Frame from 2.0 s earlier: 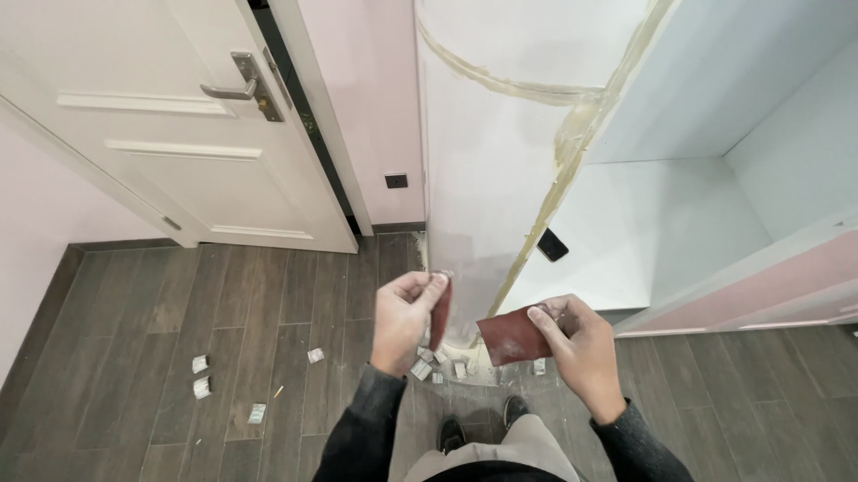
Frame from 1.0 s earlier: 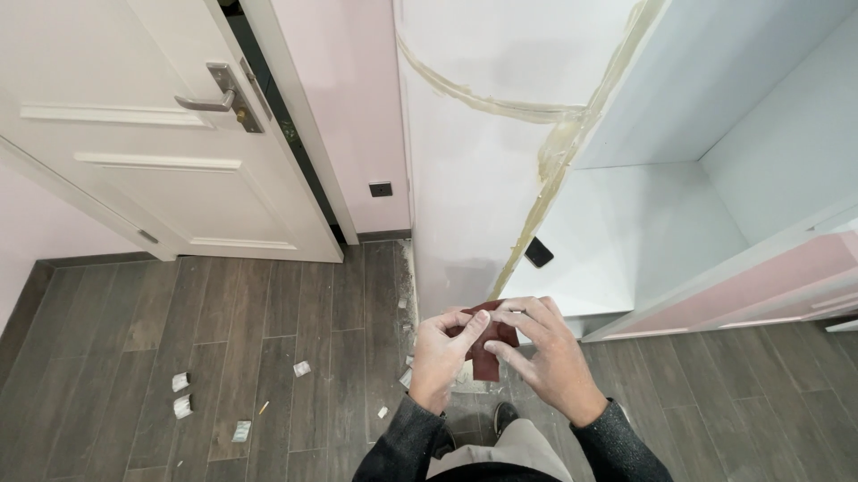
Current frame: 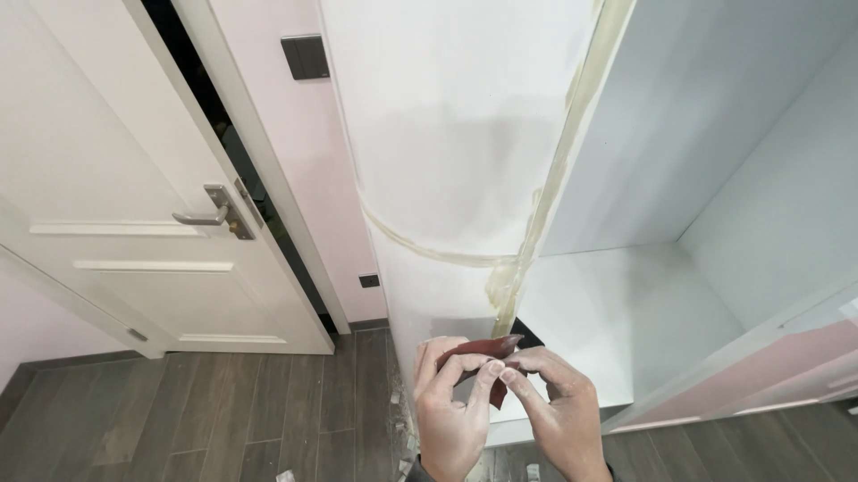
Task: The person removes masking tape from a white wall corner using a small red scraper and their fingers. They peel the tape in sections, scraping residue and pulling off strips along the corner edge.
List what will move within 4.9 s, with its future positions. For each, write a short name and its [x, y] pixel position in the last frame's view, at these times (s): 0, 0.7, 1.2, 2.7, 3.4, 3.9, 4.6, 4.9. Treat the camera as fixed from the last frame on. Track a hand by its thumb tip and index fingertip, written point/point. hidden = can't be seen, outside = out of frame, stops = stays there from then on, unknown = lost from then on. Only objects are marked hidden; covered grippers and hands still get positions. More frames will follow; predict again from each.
red sandpaper piece: [511, 366] [542, 272] [532, 261] [536, 244] [519, 271] [501, 252] [492, 268] [492, 270]
red sandpaper piece: [483, 356] [436, 329] [476, 288] hidden hidden hidden hidden hidden
left hand: [492, 360]/[493, 369] [435, 301]/[432, 282] [513, 253]/[505, 268] [529, 227]/[528, 240] [507, 253]/[511, 268] [481, 233]/[491, 252] [473, 250]/[476, 276] [472, 252]/[472, 273]
right hand: [505, 371]/[501, 376] [549, 269]/[559, 255] [540, 260]/[549, 272] [545, 239]/[556, 257] [529, 267]/[541, 285] [514, 239]/[517, 264] [507, 260]/[508, 284] [506, 264]/[509, 287]

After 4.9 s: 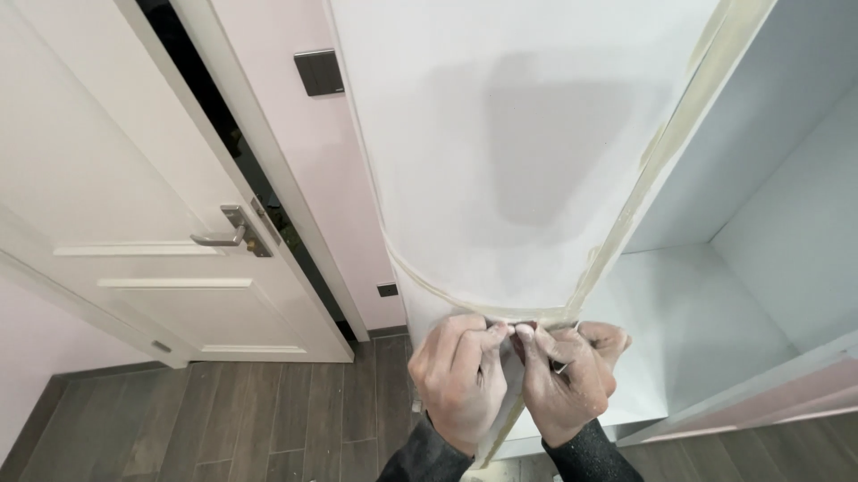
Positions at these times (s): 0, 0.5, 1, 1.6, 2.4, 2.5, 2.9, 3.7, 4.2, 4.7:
red sandpaper piece: [516, 332] [525, 319] [524, 337] [483, 324] [517, 317] [520, 315] [516, 334] [524, 311] [504, 337] [498, 310]
left hand: [494, 316]/[496, 341] [505, 295]/[512, 320] [515, 323]/[506, 346] [467, 304]/[464, 325] [502, 293]/[495, 318] [510, 288]/[503, 317] [500, 311]/[494, 340] [507, 294]/[505, 320] [479, 321]/[484, 346] [478, 290]/[476, 320]
right hand: [529, 320]/[535, 346] [545, 307]/[553, 335] [532, 333]/[543, 347] [497, 316]/[497, 340] [533, 302]/[542, 328] [541, 300]/[547, 327] [530, 325]/[536, 343] [537, 298]/[545, 324] [516, 328]/[520, 349] [511, 295]/[518, 333]

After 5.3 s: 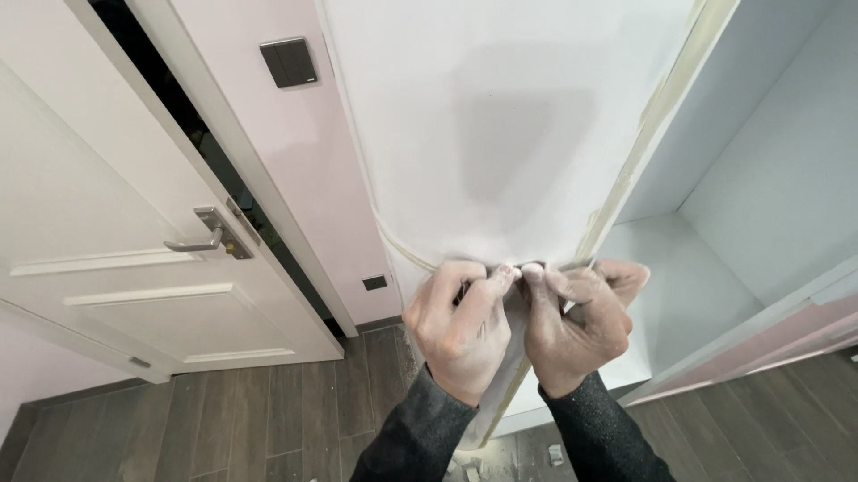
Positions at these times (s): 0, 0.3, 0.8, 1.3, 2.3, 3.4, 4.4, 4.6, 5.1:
red sandpaper piece: [521, 274] [530, 280] [528, 305] [501, 277] [583, 263] [563, 296] [562, 311] [567, 287] [605, 224]
left hand: [501, 256]/[502, 286] [513, 256]/[511, 282] [514, 282]/[510, 313] [477, 261]/[484, 278] [581, 231]/[577, 256] [558, 269]/[556, 288] [563, 282]/[562, 303] [563, 259]/[557, 283] [593, 190]/[595, 237]
right hand: [535, 260]/[543, 296] [542, 264]/[553, 290] [537, 293]/[549, 317] [513, 262]/[519, 294] [597, 237]/[608, 273] [567, 276]/[588, 306] [563, 287]/[579, 310] [572, 260]/[588, 281] [611, 192]/[628, 228]

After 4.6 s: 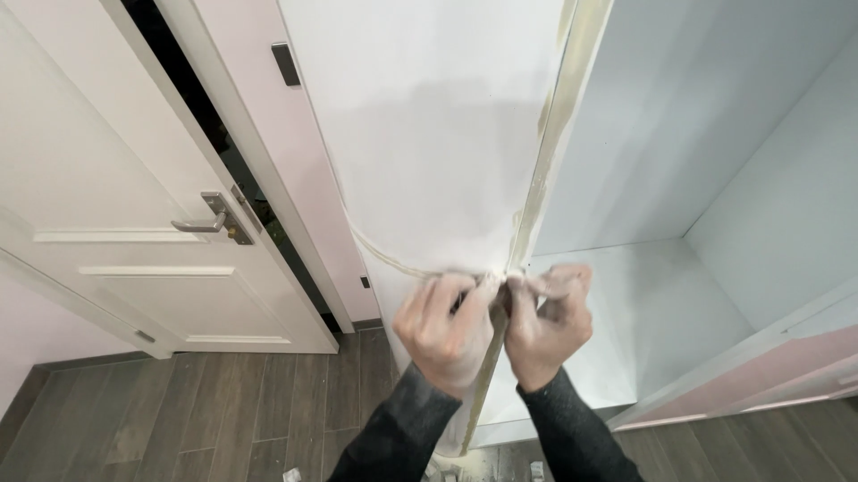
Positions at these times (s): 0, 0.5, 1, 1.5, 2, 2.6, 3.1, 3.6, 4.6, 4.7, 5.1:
red sandpaper piece: [504, 292] [529, 232] [499, 305] [484, 327] [518, 287] [486, 364] [495, 415] [453, 397] [486, 371] [495, 345] [501, 322]
red sandpaper piece: hidden hidden hidden hidden hidden hidden hidden [406, 433] [445, 364] [451, 354] [456, 348]
left hand: [495, 263]/[488, 285] [507, 198]/[508, 240] [494, 279]/[479, 306] [472, 301]/[469, 323] [501, 255]/[501, 291] [470, 349]/[469, 361] [484, 395]/[479, 386] [451, 408]/[441, 391] [478, 354]/[478, 361] [490, 334]/[493, 332] [491, 316]/[486, 315]
right hand: [517, 269]/[530, 290] [547, 205]/[558, 239] [516, 285]/[528, 310] [496, 311]/[502, 332] [536, 266]/[543, 291] [498, 352]/[495, 369] [508, 392]/[506, 392] [465, 403]/[474, 382] [493, 363]/[492, 363] [506, 335]/[503, 338] [512, 311]/[516, 312]

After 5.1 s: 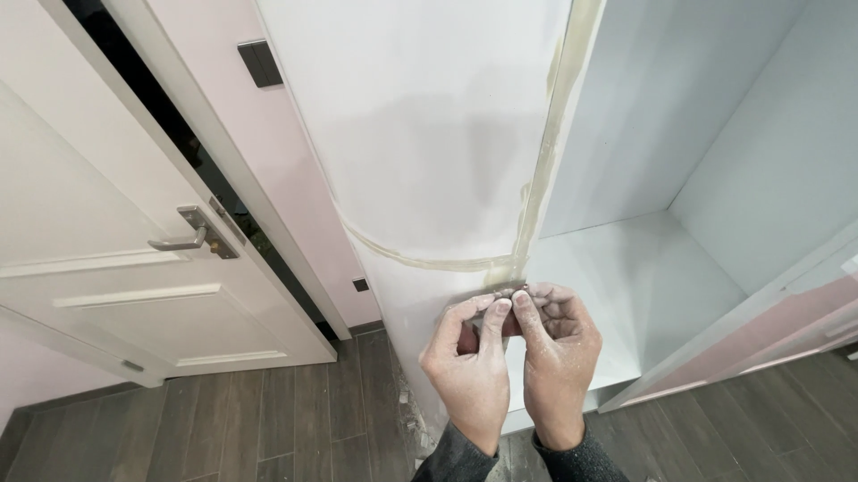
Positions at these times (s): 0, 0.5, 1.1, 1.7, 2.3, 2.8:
red sandpaper piece: [511, 308] [547, 288] [549, 274] [548, 278] [525, 288] [529, 288]
red sandpaper piece: [468, 340] [436, 368] [392, 382] [406, 325] stops
left hand: [501, 302]/[496, 303] [464, 334]/[469, 340] [424, 348]/[398, 321] [445, 291]/[374, 253] stops
right hand: [520, 296]/[525, 296] [555, 277]/[552, 282] [531, 274]/[548, 290] [520, 272]/[537, 272] [518, 282]/[536, 299] [519, 279]/[532, 297]

